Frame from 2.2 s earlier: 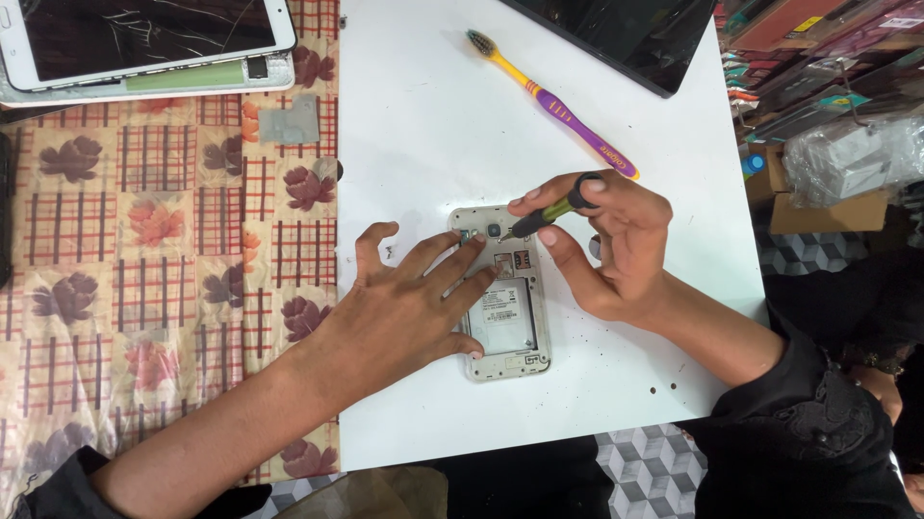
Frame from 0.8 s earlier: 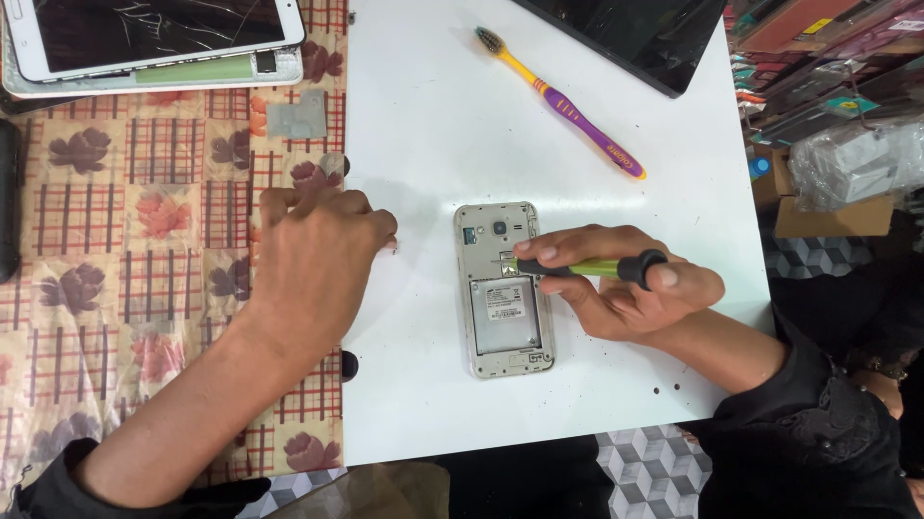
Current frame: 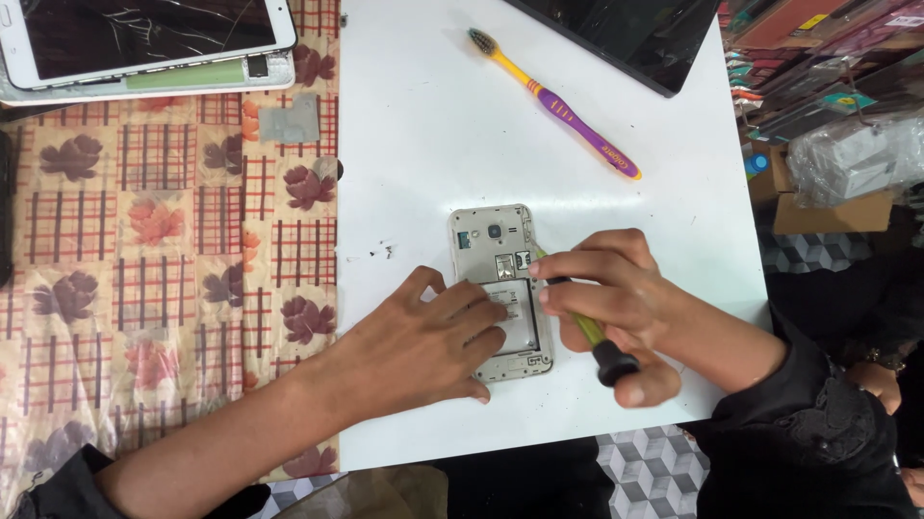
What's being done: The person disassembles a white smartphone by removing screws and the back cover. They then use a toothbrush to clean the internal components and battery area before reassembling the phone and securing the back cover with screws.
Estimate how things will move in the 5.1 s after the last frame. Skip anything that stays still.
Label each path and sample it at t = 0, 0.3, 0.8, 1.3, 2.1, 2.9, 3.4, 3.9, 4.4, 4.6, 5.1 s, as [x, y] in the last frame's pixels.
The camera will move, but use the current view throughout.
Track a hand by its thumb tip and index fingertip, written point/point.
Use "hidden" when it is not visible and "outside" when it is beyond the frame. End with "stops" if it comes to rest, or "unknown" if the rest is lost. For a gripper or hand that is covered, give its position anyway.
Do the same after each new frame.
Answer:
green and black screwdriver: [585, 323] [602, 297] [608, 369] [594, 389] [591, 396] [630, 431] [595, 415] [554, 410] [562, 414] [560, 414] [561, 425]
white phone back frame: [501, 291] [501, 291] [508, 298] [502, 308] [502, 300] [497, 272] [363, 113] stops
L-shaped blue circuit board: hidden hidden hidden hidden hidden [531, 410] [531, 410] [531, 410] [538, 394] [547, 390] [548, 387]
left hand: [479, 401]/[484, 341] [486, 384]/[480, 345] [511, 398]/[495, 352] [497, 402]/[499, 359] [485, 366]/[494, 350] [479, 334]/[480, 321] [365, 201]/[356, 157] [418, 234]/[412, 194] [474, 322]/[478, 282] [474, 320]/[479, 270] [470, 309]/[484, 255]
right hand: [591, 356]/[569, 315] [587, 285]/[564, 296] [587, 389]/[574, 337] [566, 363]/[545, 343] [544, 384]/[538, 349] [571, 399]/[571, 381] [550, 396]/[535, 377] [519, 404]/[501, 378] [502, 416]/[505, 383] [499, 422]/[503, 384] [499, 424]/[504, 393]

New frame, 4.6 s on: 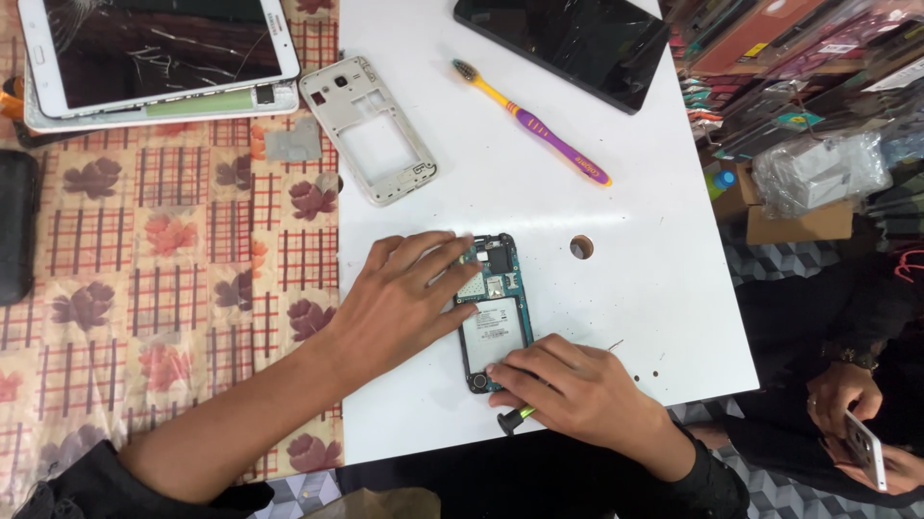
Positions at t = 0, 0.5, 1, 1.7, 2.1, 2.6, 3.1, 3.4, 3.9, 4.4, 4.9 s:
green and black screwdriver: [549, 395] [550, 404] [554, 410] [558, 409] [567, 410] [541, 234] [521, 234] [519, 248] [530, 180] [556, 139] [532, 157]
L-shaped blue circuit board: [527, 343] [528, 344] [524, 353] [525, 347] [542, 348] [507, 222] [479, 196] stops
blue phone motherboard: [491, 278] [491, 278] [491, 278] [491, 278] [491, 278] [491, 278] [488, 277] [497, 265] [481, 167] stops
left hand: [467, 313]/[469, 267] [462, 305]/[473, 254] [463, 303]/[465, 258] [467, 307]/[470, 260] [464, 313]/[468, 261] [459, 302]/[467, 259] [447, 305]/[465, 269] [466, 304]/[466, 264] [473, 321]/[463, 274] [476, 329]/[461, 274] [475, 330]/[461, 276]
right hand: [494, 407]/[496, 370] [493, 407]/[496, 377] [499, 415]/[498, 392] [497, 411]/[500, 388] [505, 408]/[511, 392] [503, 250]/[510, 234] [505, 302]/[491, 240] [502, 296]/[484, 257] [497, 201]/[499, 170] [551, 135]/[545, 97] [547, 155]/[531, 137]

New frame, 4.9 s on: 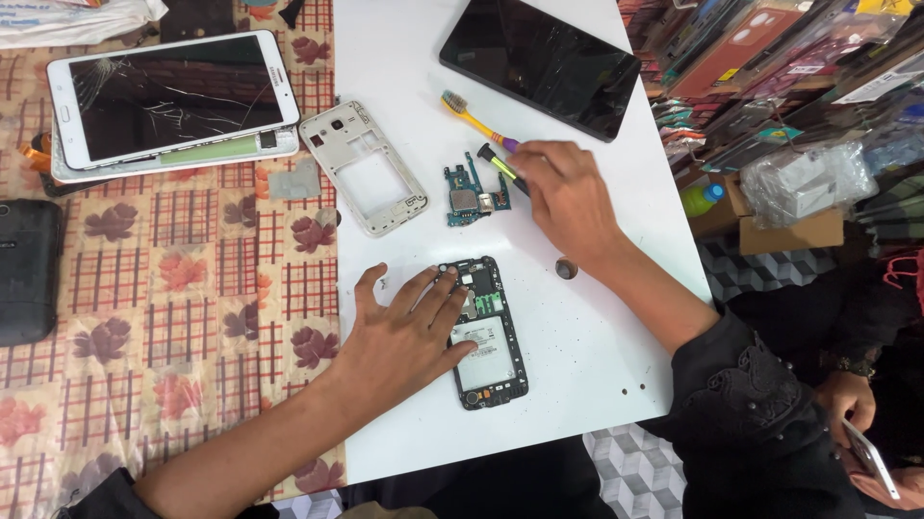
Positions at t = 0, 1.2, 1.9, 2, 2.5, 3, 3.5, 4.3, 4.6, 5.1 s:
yellow and purple toothbrush: [511, 144] [527, 202] [536, 299] [522, 324] [537, 290] [547, 312] [562, 305] [562, 304] [552, 337] [577, 350]
left hand: [467, 348]/[453, 295] [478, 368]/[444, 264] [474, 375]/[446, 262] [475, 378]/[445, 265] [480, 377]/[447, 263] [482, 368]/[434, 267] [481, 367]/[437, 266] [478, 364]/[440, 270] [476, 368]/[454, 265] [477, 366]/[455, 263]
right hand: [531, 178]/[515, 162] [566, 224]/[525, 188] [571, 319]/[536, 290] [559, 335]/[515, 311] [570, 309]/[534, 277] [601, 348]/[548, 303] [600, 334]/[561, 295] [596, 334]/[561, 294] [592, 368]/[554, 329] [612, 384]/[575, 336]

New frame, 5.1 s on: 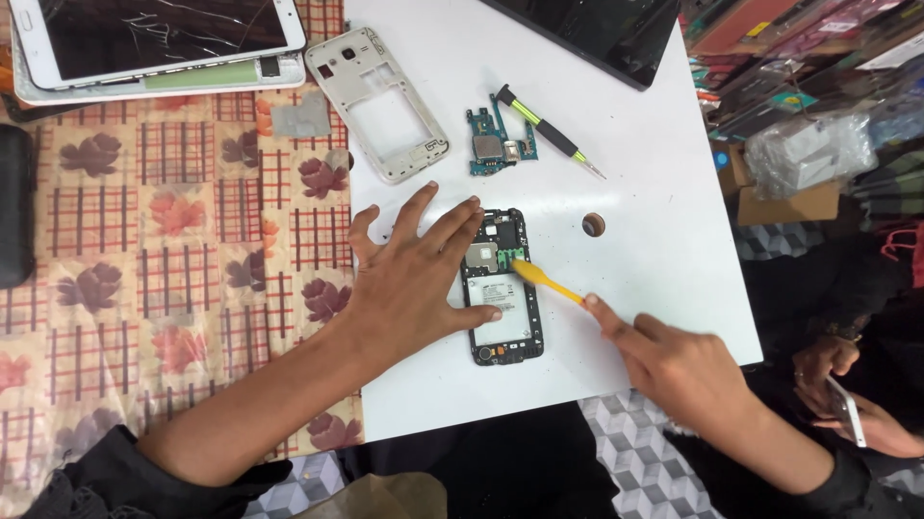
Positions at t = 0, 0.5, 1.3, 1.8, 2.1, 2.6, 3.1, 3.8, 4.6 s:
yellow and purple toothbrush: [596, 308] [597, 382] [612, 360] [577, 275] [569, 282] [545, 280] [559, 258] [597, 160] [525, 141]
right hand: [625, 343]/[593, 295] [630, 407]/[596, 365] [640, 383]/[602, 347] [606, 306]/[573, 268] [598, 308]/[568, 265] [580, 306]/[543, 264] [601, 284]/[559, 246] [615, 199]/[603, 146] [518, 174]/[528, 153]

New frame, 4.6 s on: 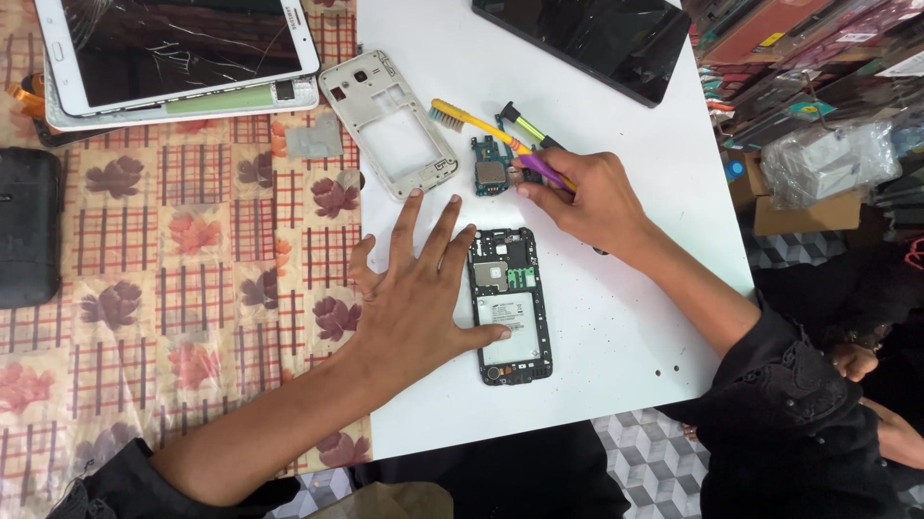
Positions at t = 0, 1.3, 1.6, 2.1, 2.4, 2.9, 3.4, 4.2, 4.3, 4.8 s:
blue phone motherboard: [500, 166] [451, 281] [451, 287] [451, 287] [448, 283] [449, 283] [450, 284] [479, 293] [499, 271] [502, 262]
yellow and purple toothbrush: [527, 159] [541, 260] [531, 255] [551, 244] [544, 262] [564, 252] [574, 265] [539, 341] [563, 317] [558, 299]
left hand: [505, 340]/[462, 234] [393, 229]/[486, 225] [401, 226]/[489, 213] [404, 230]/[489, 221] [402, 229]/[492, 220] [404, 231]/[493, 225] [405, 235]/[497, 224] [445, 255]/[505, 227] [438, 262]/[470, 191] [484, 279]/[489, 214]
right hand: [520, 191]/[531, 171] [534, 271]/[556, 239] [523, 263]/[574, 247] [533, 270]/[587, 237] [530, 282]/[578, 249] [557, 262]/[610, 233] [559, 275]/[616, 244] [510, 303]/[512, 280] [533, 287]/[532, 265] [537, 285]/[537, 258]

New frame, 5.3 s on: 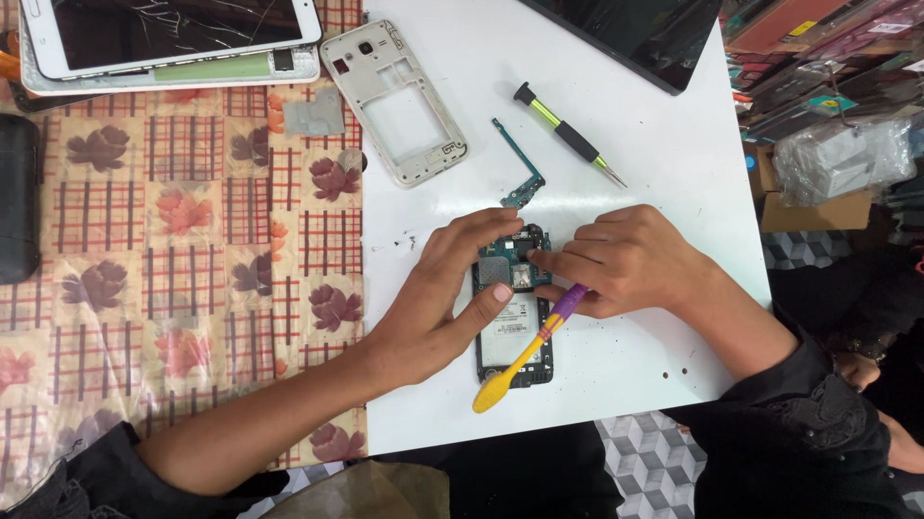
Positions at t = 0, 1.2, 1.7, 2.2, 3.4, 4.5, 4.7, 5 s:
L-shaped blue circuit board: [528, 186] [528, 186] [554, 205] [557, 365] [555, 371] [555, 362] stops
yellow and purple toothbrush: [566, 306] [566, 248] [556, 222] [553, 399] [543, 416] [557, 438] stops
left hand: [512, 290]/[518, 224] [498, 312]/[499, 278] [497, 308]/[502, 276] [498, 306]/[505, 275] [507, 320]/[507, 276] [510, 373]/[495, 357] stops
right hand: [542, 293]/[547, 263] [550, 219]/[535, 200] [561, 221]/[552, 191] [553, 384]/[558, 346] [553, 390]/[545, 359] [545, 390]/[539, 372] stops

